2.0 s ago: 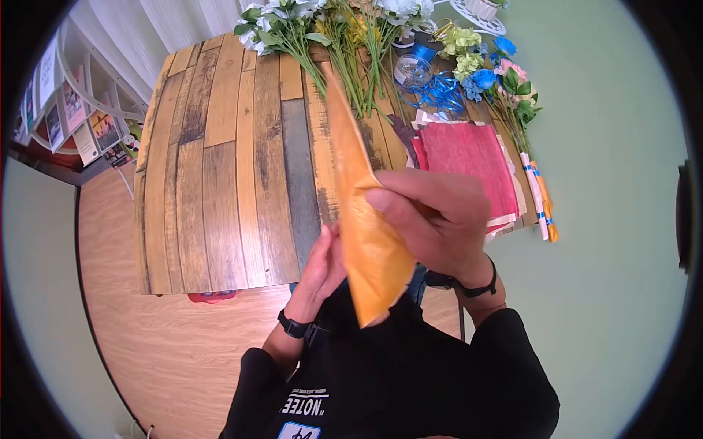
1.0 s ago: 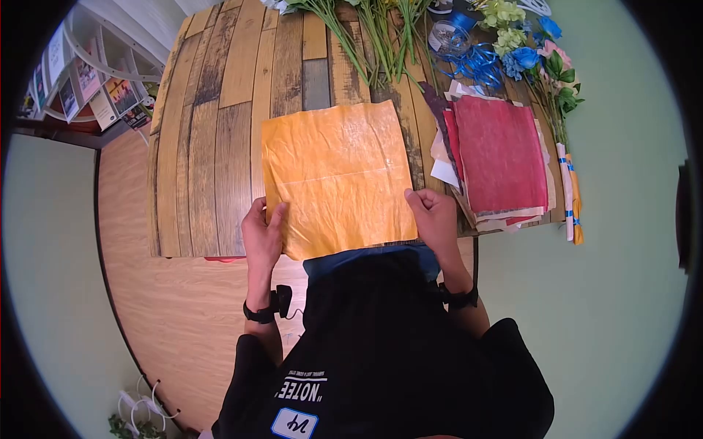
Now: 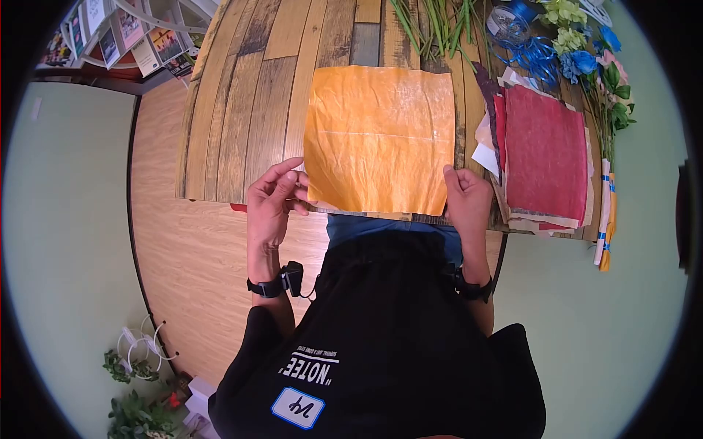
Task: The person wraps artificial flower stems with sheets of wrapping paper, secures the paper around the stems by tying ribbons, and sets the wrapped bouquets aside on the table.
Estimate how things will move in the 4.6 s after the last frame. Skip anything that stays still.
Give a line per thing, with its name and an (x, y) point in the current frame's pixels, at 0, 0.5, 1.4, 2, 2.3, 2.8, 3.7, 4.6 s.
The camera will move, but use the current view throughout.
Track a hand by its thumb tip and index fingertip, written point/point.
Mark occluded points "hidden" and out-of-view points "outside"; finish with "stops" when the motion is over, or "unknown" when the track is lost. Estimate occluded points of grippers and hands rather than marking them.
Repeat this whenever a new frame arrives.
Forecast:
bunch of white artificial flowers: (404, 22) (404, 22) (404, 22) (404, 22) (404, 22) (404, 22) outside outside
left hand: (292, 173)/(300, 161) (288, 177)/(280, 168) (316, 176)/(304, 165) (293, 160)/(282, 147) (297, 154)/(287, 140) (292, 155)/(286, 141) (292, 156)/(289, 144) (304, 155)/(290, 139)
right hand: (448, 167)/(445, 184) (448, 167)/(445, 181) (446, 166)/(450, 182) (438, 169)/(446, 182) (460, 173)/(474, 172) (467, 62)/(474, 68) (384, 20)/(403, 13) outside/(353, 2)

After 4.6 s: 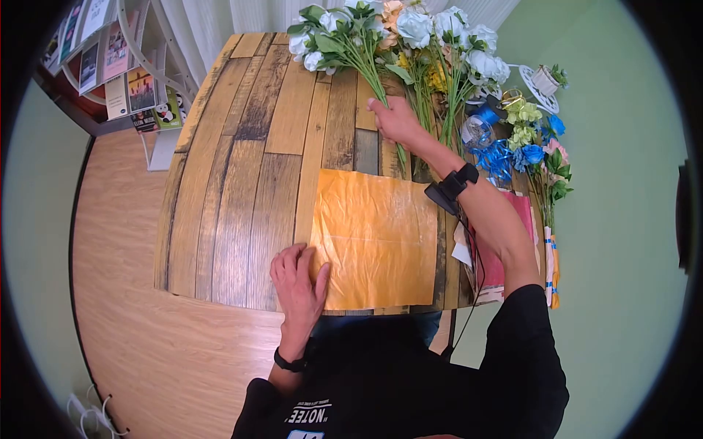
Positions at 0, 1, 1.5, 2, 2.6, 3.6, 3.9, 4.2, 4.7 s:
orange wrapping paper sheet: (375, 241) (376, 243) (359, 244) (377, 246) (376, 241) (388, 240) (390, 239) (389, 237) (381, 242)
bunch of white artificial flowers: (357, 53) (512, 138) (515, 168) (517, 172) (500, 179) (503, 181) (534, 192) (550, 200) (541, 193)
left hand: (326, 265)/(313, 250) (324, 226)/(312, 218) (301, 232)/(290, 231) (325, 244)/(308, 229) (325, 243)/(314, 242) (339, 254)/(330, 252) (339, 250)/(331, 249) (336, 247)/(326, 244) (331, 253)/(306, 235)
right hand: (369, 101)/(370, 113) (522, 205)/(491, 207) (510, 248)/(486, 245) (495, 259)/(474, 255) (482, 271)/(465, 268) (482, 273)/(466, 271) (502, 274)/(486, 270) (517, 271)/(502, 266) (510, 268)/(495, 265)

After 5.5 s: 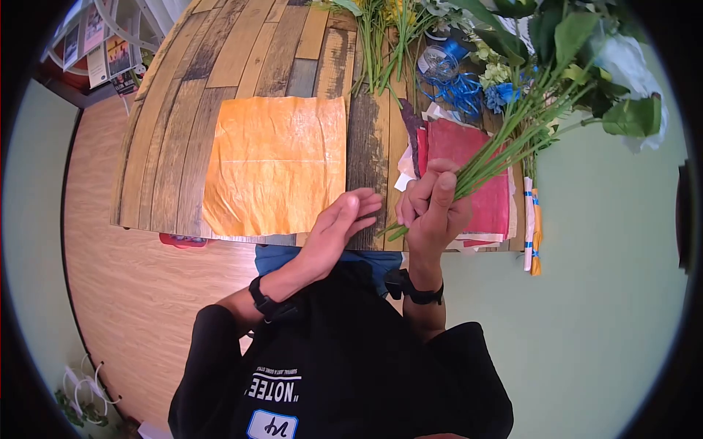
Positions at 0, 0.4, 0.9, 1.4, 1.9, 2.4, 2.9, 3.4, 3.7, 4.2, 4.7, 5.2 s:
bunch of white artificial flowers: (538, 101) (544, 107) (532, 99) (547, 111) (590, 156) (562, 130) (539, 99) (451, 33) (423, 23) (398, 13) (403, 40) (323, 59)
left hand: (349, 195)/(372, 191) (370, 183)/(395, 202) (368, 183)/(381, 202) (388, 218)/(396, 199) (414, 234)/(425, 213) (405, 236)/(412, 212) (400, 239)/(405, 214) (364, 226)/(377, 233) (352, 225)/(366, 234) (348, 216)/(358, 221) (355, 209)/(352, 196) (278, 201)/(258, 172)
right hand: (453, 176)/(425, 162) (430, 179)/(412, 163) (412, 180)/(403, 162) (430, 181)/(413, 198) (468, 207)/(436, 214) (448, 203)/(425, 213) (429, 202)/(408, 206) (377, 177)/(381, 173) (361, 174)/(374, 184) (347, 170)/(358, 175) (346, 156)/(345, 151) (309, 143)/(313, 156)

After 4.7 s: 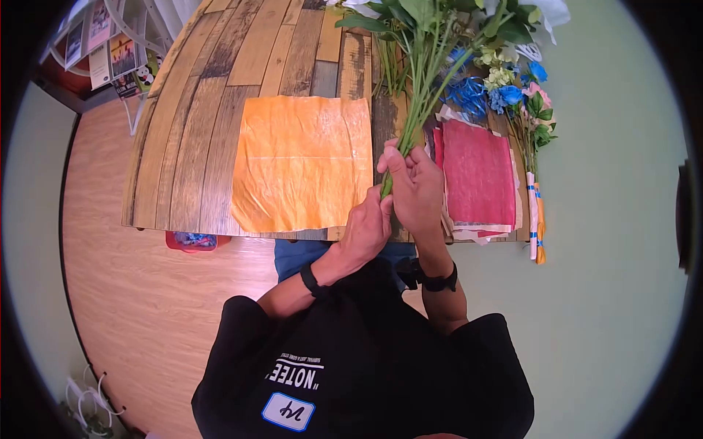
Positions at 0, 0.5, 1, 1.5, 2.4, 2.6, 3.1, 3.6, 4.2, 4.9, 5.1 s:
orange wrapping paper sheet: (304, 162) (304, 162) (304, 162) (304, 162) (297, 164) (298, 163) (312, 163) (294, 165) (285, 169) (288, 160) (288, 160)
bunch of white artificial flowers: (437, 49) (364, 61) (342, 79) (370, 91) (374, 85) (374, 85) (374, 84) (370, 79) (365, 62) (355, 59) (347, 62)
left hand: (391, 200)/(387, 189) (313, 195)/(294, 166) (277, 198)/(252, 170) (381, 233)/(369, 197) (249, 183)/(239, 185) (250, 180)/(241, 185) (268, 178)/(258, 177) (243, 180)/(241, 183) (219, 178)/(208, 172) (255, 188)/(248, 178) (305, 168)/(304, 162)
right hand: (389, 150)/(385, 146) (350, 138)/(352, 151) (333, 146)/(338, 161) (357, 139)/(355, 151) (364, 165)/(360, 172) (363, 165)/(359, 173) (363, 164)/(361, 174) (361, 163)/(359, 171) (347, 156)/(347, 165) (341, 166)/(343, 171) (340, 167)/(342, 173)

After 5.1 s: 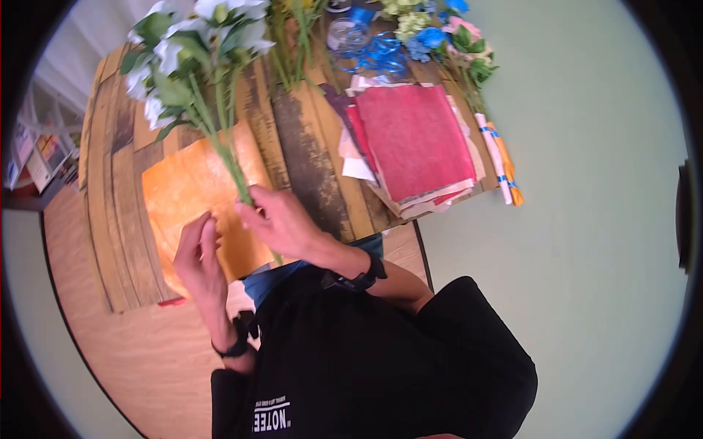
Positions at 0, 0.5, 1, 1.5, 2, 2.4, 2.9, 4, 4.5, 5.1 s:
bunch of white artificial flowers: (207, 93) (205, 88) (201, 92) (216, 123) (220, 128) (222, 122) (231, 124) (223, 127) (206, 109) (215, 125)
left hand: (209, 222)/(210, 213) (251, 188)/(254, 195) (262, 194)/(260, 199) (266, 191)/(262, 204) (252, 177)/(248, 188) (251, 169)/(250, 181) (258, 186)/(251, 200) (253, 187)/(251, 200) stops
right hand: (241, 207)/(249, 208) (255, 214)/(264, 211) (266, 227)/(271, 222) (262, 224)/(266, 213) (256, 224)/(252, 224) (263, 224)/(265, 231) (258, 220)/(262, 228) (270, 208)/(268, 207) (265, 212)/(268, 208) (257, 182)/(260, 176)

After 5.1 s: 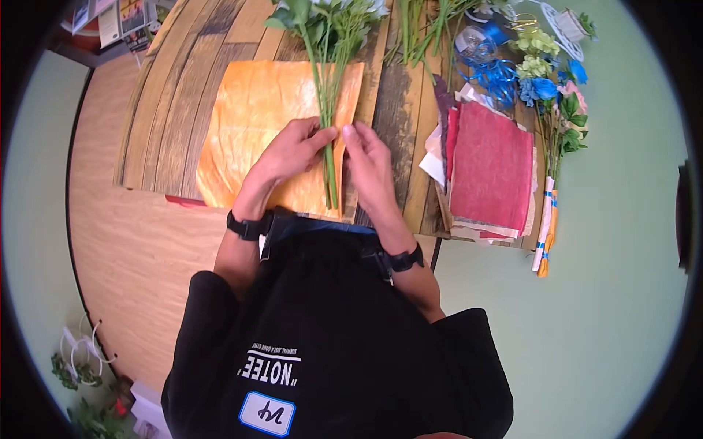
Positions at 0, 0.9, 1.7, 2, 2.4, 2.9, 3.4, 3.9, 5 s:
orange wrapping paper sheet: (275, 132) (269, 129) (267, 115) (249, 122) (237, 120) (231, 118) (218, 124) (216, 121) (185, 142)
bunch of white artificial flowers: (331, 55) (343, 60) (359, 58) (349, 61) (327, 71) (328, 70) (323, 76) (318, 77) (283, 54)
left hand: (334, 129)/(329, 144) (332, 141)/(323, 143) (332, 158)/(330, 147) (302, 183)/(294, 146) (272, 176)/(259, 145) (258, 171)/(248, 142) (248, 175)/(242, 149) (247, 177)/(240, 150) (208, 183)/(214, 166)
right hand: (346, 129)/(346, 125) (333, 120)/(318, 120) (334, 116)/(321, 122) (318, 112)/(303, 120) (289, 113)/(275, 114) (268, 120)/(263, 120) (297, 109)/(287, 110) (305, 113)/(300, 118) (263, 145)/(243, 109)

